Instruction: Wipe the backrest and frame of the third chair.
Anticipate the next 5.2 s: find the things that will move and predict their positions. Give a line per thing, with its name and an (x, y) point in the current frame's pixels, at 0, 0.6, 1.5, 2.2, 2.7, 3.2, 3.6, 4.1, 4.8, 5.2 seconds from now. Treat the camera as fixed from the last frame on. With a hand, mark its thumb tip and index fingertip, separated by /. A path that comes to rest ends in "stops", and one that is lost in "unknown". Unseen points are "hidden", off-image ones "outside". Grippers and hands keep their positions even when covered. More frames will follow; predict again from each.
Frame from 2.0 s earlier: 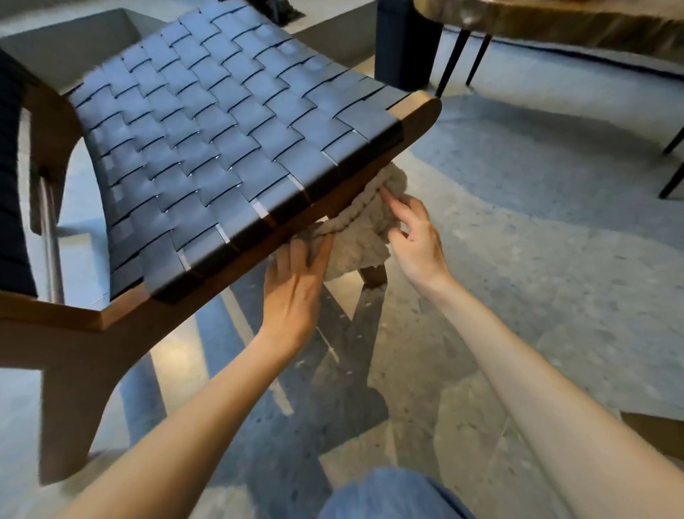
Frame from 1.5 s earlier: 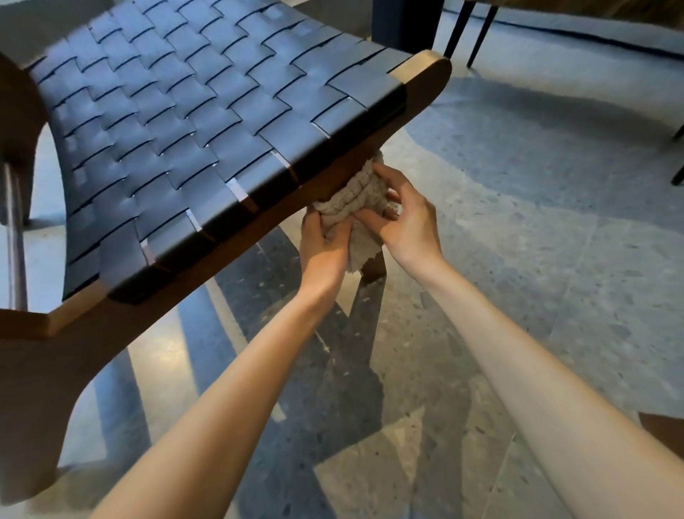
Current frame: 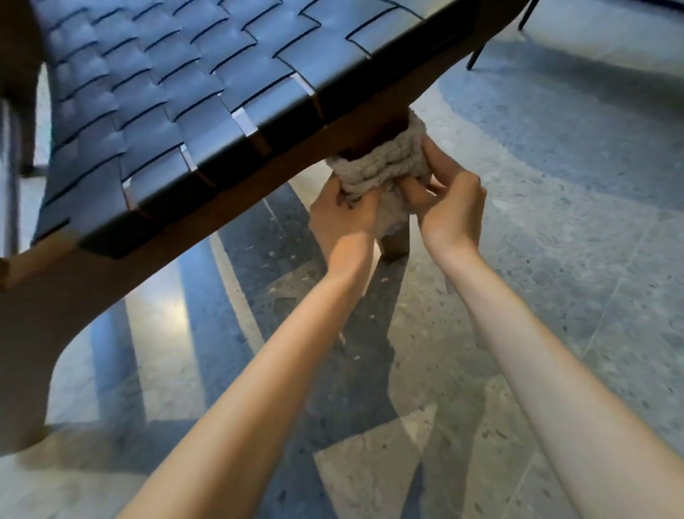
gray fluffy cleaning cloth: (382, 174) (290, 277) outside (8, 344) (3, 421) (1, 449) outside outside hidden hidden
left hand: (371, 177)/(364, 168) (278, 296)/(274, 280) outside outside outside outside outside outside unknown
right hand: (407, 175)/(422, 138) (319, 293)/(321, 236) outside (10, 367)/(77, 310) (12, 424)/(47, 397) (28, 438)/(12, 437) (25, 406)/(31, 396) outside/(37, 349) unknown

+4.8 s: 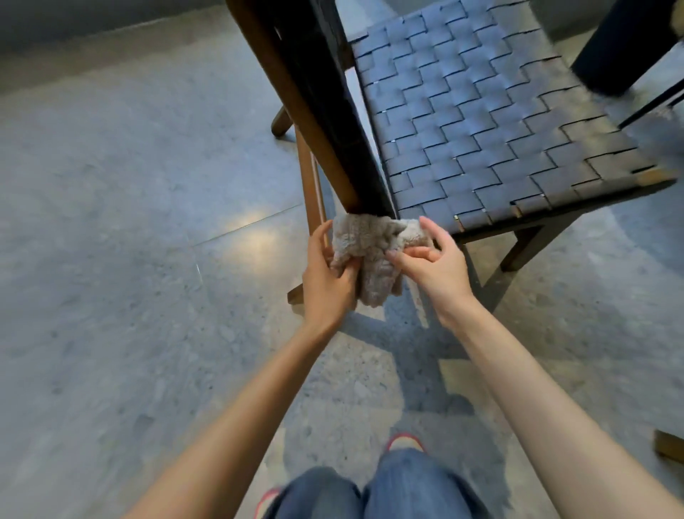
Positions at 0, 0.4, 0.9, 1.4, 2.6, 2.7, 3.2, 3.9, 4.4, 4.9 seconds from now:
gray fluffy cleaning cloth: (374, 248) (383, 213) hidden hidden hidden outside outside outside (369, 112) (360, 89)
left hand: (356, 256)/(336, 222) (349, 237)/(331, 153) unknown
right hand: (387, 257)/(419, 221) (443, 219)/(458, 184) unknown

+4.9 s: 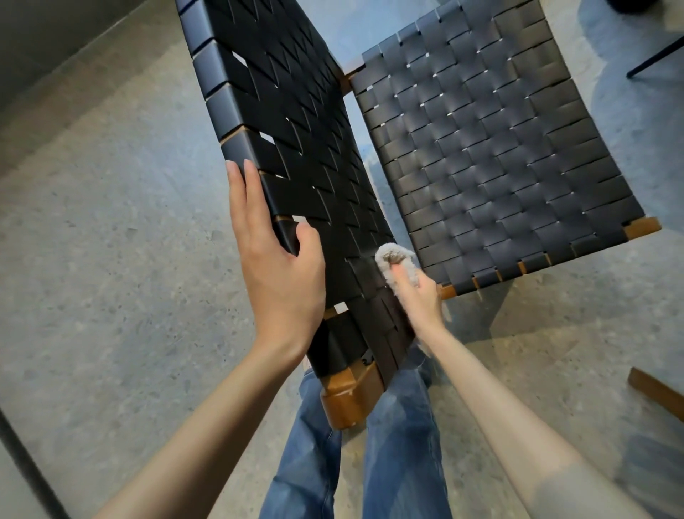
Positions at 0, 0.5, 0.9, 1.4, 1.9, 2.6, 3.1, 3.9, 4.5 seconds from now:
gray fluffy cleaning cloth: (394, 262) (363, 279) (366, 262) (409, 266) (392, 270) (395, 283) (321, 249) (383, 228) (374, 232)
left hand: (299, 217)/(244, 163) (298, 217)/(246, 162) (299, 217)/(247, 163) (300, 217)/(248, 162) (302, 217)/(246, 162) (298, 216)/(246, 161) (241, 192)/(231, 152) (272, 167)/(232, 120) (266, 165)/(233, 130)
right hand: (389, 262)/(386, 273) (380, 282)/(360, 257) (374, 269)/(359, 250) (413, 260)/(411, 263) (378, 278)/(385, 265) (390, 283)/(385, 290) (301, 260)/(313, 228) (380, 234)/(384, 229) (367, 224)/(364, 236)

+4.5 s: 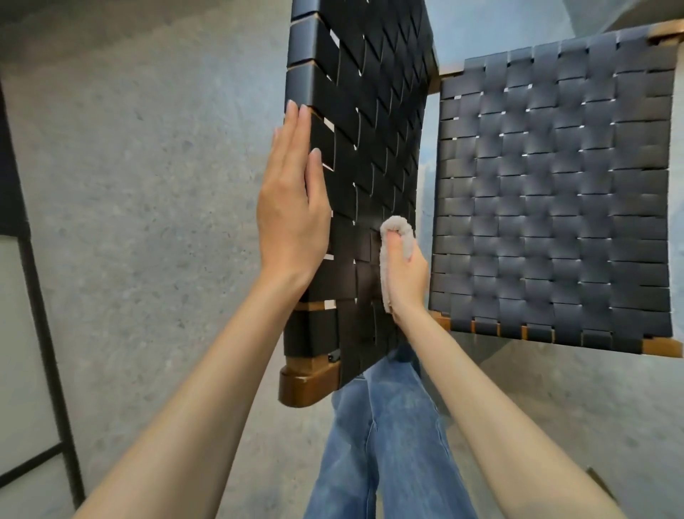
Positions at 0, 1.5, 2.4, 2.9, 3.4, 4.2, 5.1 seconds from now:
gray fluffy cleaning cloth: (394, 244) (397, 179) (374, 134) (421, 248) (366, 139) (380, 85) (418, 155)
left hand: (315, 153)/(300, 109) (353, 170)/(338, 110) (335, 180)/(325, 111) (335, 177)/(315, 105) (325, 156)/(313, 96) (324, 87)/(322, 17) (331, 90)/(328, 20)
right hand: (391, 235)/(385, 243) (385, 174)/(390, 177) (360, 141)/(369, 125) (421, 238)/(418, 248) (355, 152)/(366, 127) (366, 80)/(366, 56) (416, 152)/(415, 153)

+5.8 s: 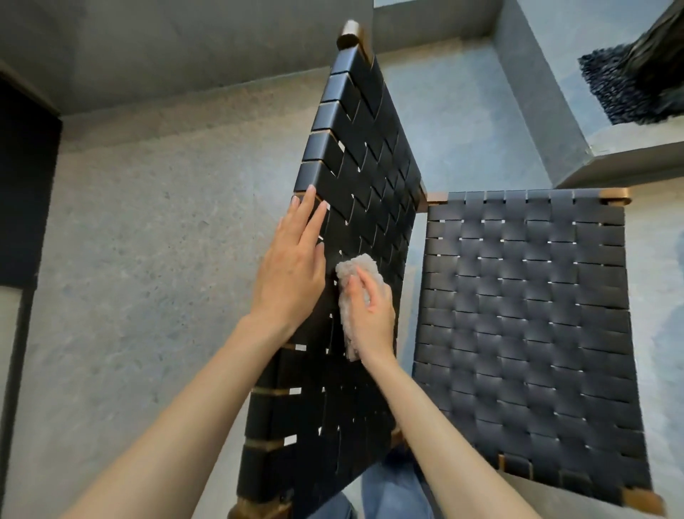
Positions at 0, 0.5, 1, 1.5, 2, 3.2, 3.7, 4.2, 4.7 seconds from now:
gray fluffy cleaning cloth: (356, 287) (342, 264) outside outside outside outside outside outside (373, 120)
left hand: (318, 243)/(322, 200) (275, 230)/(285, 168) outside outside outside outside outside outside (368, 110)/(369, 128)
right hand: (354, 278)/(355, 266) (340, 225)/(344, 185) outside outside outside outside outside outside/(349, 10) (340, 95)/(328, 118)

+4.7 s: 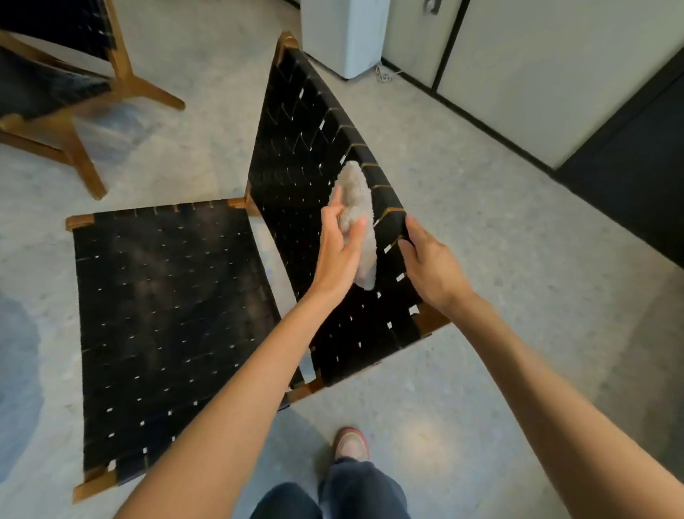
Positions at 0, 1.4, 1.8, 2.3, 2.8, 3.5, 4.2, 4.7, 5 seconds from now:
gray fluffy cleaning cloth: (356, 219) (295, 274) (354, 208) (379, 274) (312, 311) (309, 359) (352, 327) (391, 290) (342, 329)
left hand: (364, 220)/(354, 210) (317, 274)/(307, 247) (390, 220)/(388, 198) (406, 313)/(416, 283) (337, 323)/(322, 319) (327, 387)/(324, 369) (375, 366)/(371, 329) (411, 331)/(415, 303) (357, 363)/(358, 344)
right hand: (403, 238)/(400, 226) (383, 251)/(404, 233) (400, 253)/(404, 237) (429, 304)/(445, 274) (392, 324)/(433, 322) (392, 324)/(433, 317) (420, 353)/(449, 330) (442, 356)/(450, 327) (410, 364)/(417, 343)

